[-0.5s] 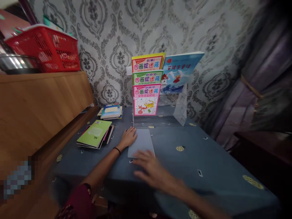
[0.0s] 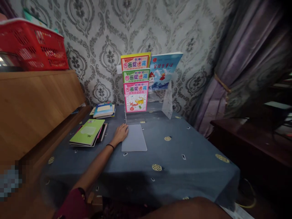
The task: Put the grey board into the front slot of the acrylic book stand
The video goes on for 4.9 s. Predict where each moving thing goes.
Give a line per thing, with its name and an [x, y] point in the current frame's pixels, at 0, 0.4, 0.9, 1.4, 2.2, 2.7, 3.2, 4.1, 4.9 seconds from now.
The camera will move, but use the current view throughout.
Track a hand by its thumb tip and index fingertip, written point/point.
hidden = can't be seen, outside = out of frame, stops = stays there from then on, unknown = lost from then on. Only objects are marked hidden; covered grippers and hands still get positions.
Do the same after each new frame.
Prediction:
grey board (plain grey notebook): [134, 137] [134, 137] [134, 137] [135, 138] [136, 132] [138, 119] [135, 124] [138, 91] [137, 100]
left hand: [127, 130]/[128, 127] [126, 131]/[128, 128] [125, 136]/[128, 132] [131, 155]/[132, 143] [122, 141]/[131, 138] [130, 121]/[132, 119] [131, 126]/[131, 127] [129, 95]/[130, 96] [128, 101]/[128, 102]

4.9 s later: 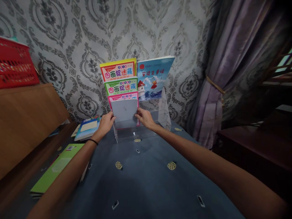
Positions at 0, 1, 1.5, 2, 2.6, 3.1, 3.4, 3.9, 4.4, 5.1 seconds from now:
green paperback with guitar boy cover: [57, 167] [57, 167] [57, 167] [57, 167] [66, 166] [70, 170] [72, 178] [86, 197] [107, 186] [123, 177]
left hand: [115, 117]/[115, 118] [114, 118]/[113, 120] [114, 119]/[113, 121] [113, 121]/[112, 124] [68, 153]/[65, 149] [67, 160]/[64, 158] [75, 164]/[69, 161] [86, 173]/[85, 172] unknown
right hand: [136, 115]/[136, 115] [135, 116]/[135, 115] [136, 116]/[136, 114] [137, 116]/[136, 114] [128, 152]/[126, 153] [127, 157]/[125, 159] [127, 157]/[125, 159] [124, 170]/[119, 162] [124, 180]/[116, 173] [128, 152]/[128, 146]

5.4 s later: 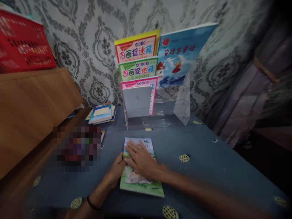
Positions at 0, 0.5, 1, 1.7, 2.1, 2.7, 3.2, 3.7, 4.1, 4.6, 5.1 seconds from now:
green paperback with guitar boy cover: [141, 165] [141, 165] [139, 160] [133, 145] [134, 156] [135, 160] [135, 162] [134, 161] [134, 161] [129, 157] [128, 155]
left hand: [131, 156]/[130, 152] [128, 157]/[127, 154] [127, 152]/[126, 150] [118, 136]/[125, 139] [117, 133]/[117, 133] [139, 169]/[133, 148] [130, 191]/[138, 167] [130, 190]/[136, 167] [131, 189]/[136, 166] [116, 176]/[124, 161] [136, 172]/[132, 155]
right hand: [125, 156]/[124, 148] [132, 144]/[132, 135] [135, 178]/[129, 158] [142, 141]/[137, 133] [140, 148]/[138, 147] [137, 151]/[138, 151] [147, 160]/[149, 166] [117, 149]/[117, 140] [132, 154]/[134, 142] [145, 146]/[141, 141] [150, 143]/[145, 140]

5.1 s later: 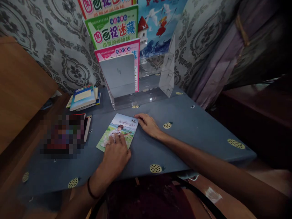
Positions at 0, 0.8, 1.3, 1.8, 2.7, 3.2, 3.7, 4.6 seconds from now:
green paperback with guitar boy cover: [118, 134] [122, 136] [123, 137] [122, 135] [118, 142] stops
left hand: [127, 147]/[122, 134] [120, 139]/[119, 139] [118, 141]/[118, 141] [111, 128]/[110, 126] [114, 120]/[112, 118] [113, 125]/[115, 121] [113, 125]/[115, 120] [111, 126]/[110, 126]
right hand: [138, 120]/[133, 118] [131, 119]/[127, 124] [132, 118]/[126, 124] [132, 126]/[126, 121] [136, 117]/[135, 115] [121, 124]/[113, 119] [129, 132]/[125, 121] [128, 192]/[109, 172]

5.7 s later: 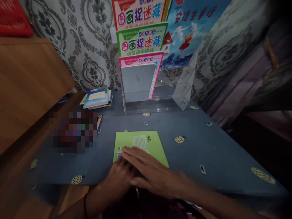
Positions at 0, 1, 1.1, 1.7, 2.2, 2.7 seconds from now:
green paperback with guitar boy cover: [139, 150] [137, 148] [138, 148] [137, 137] [124, 124] [136, 67]
left hand: [136, 176]/[141, 166] [134, 170]/[143, 155] [134, 174]/[145, 155] [133, 140]/[131, 146] [110, 110]/[116, 112] [116, 64]/[117, 77]
right hand: [129, 187]/[119, 156] [145, 164]/[143, 143] [146, 170]/[143, 147] [152, 140]/[149, 128] [134, 130]/[132, 131] [151, 75]/[153, 80]

